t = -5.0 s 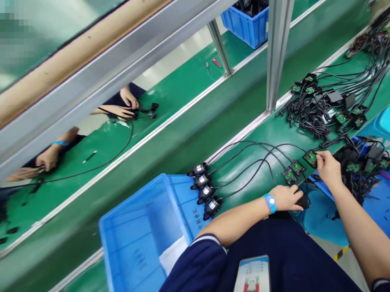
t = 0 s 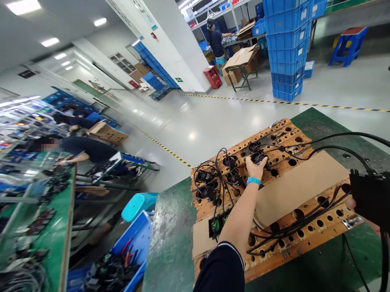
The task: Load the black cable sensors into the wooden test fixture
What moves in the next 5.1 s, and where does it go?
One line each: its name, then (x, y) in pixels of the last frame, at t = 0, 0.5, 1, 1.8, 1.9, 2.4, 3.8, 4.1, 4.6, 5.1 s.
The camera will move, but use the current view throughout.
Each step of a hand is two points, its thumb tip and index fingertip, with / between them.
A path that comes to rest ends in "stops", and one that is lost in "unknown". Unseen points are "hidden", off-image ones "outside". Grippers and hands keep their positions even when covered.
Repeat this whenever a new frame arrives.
pair of black cable sensors with green circuit boxes: (323, 148) (325, 151) (285, 192) (260, 175) (262, 178) (260, 182) (258, 181) (259, 181) (256, 188) (256, 190)
left hand: (265, 158)/(255, 157) (271, 164)/(259, 160) (255, 121)/(288, 136) (246, 151)/(245, 147) (253, 171)/(252, 165) (262, 216)/(254, 197) (271, 211)/(272, 218) (316, 267)/(323, 272) outside (215, 291)/(225, 276)

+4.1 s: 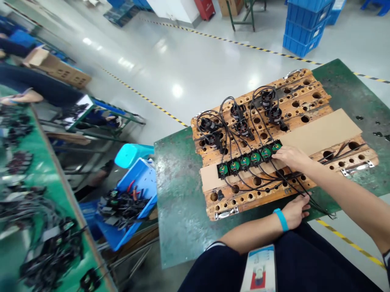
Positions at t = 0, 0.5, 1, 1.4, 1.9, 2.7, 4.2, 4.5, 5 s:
left hand: (308, 199)/(311, 202) (235, 230)/(242, 220) (222, 213)/(230, 205) (225, 228)/(231, 225) (234, 232)/(238, 234) (241, 205)/(242, 201) (266, 156)/(268, 150) (266, 156)/(268, 150) (269, 156)/(268, 150)
right hand: (279, 158)/(273, 158) (284, 157)/(276, 157) (282, 164)/(276, 158) (276, 187)/(277, 187) (270, 211)/(267, 217) (255, 219)/(257, 220) (312, 206)/(307, 203) (325, 169)/(317, 165) (336, 156)/(336, 151)

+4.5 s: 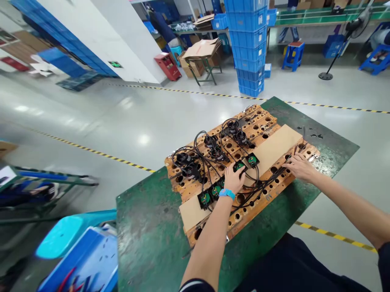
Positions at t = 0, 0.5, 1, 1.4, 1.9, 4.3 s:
left hand: (243, 173)/(244, 167) (246, 171)/(244, 167) (223, 233)/(221, 227) (211, 243)/(211, 234) (215, 211)/(207, 204) unknown
right hand: (290, 168)/(284, 167) (293, 156)/(293, 153) (264, 187)/(259, 184) (266, 191)/(262, 187) (259, 168)/(257, 161) unknown

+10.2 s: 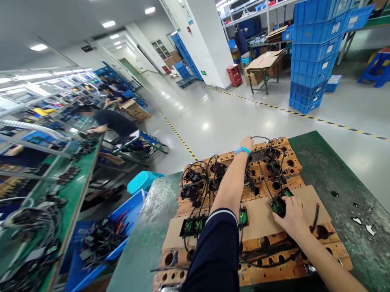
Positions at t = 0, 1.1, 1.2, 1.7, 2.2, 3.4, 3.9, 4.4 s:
pair of black cable sensors with green circuit boxes: (274, 180) (272, 175) (275, 173) (267, 186) (273, 192) (266, 191) stops
right hand: (276, 211)/(283, 200) (274, 194)/(275, 193) (275, 193)/(277, 192) (259, 222)/(261, 222) (283, 212)/(275, 209) (252, 146)/(254, 145) (258, 148)/(258, 146) (261, 143)/(259, 142)

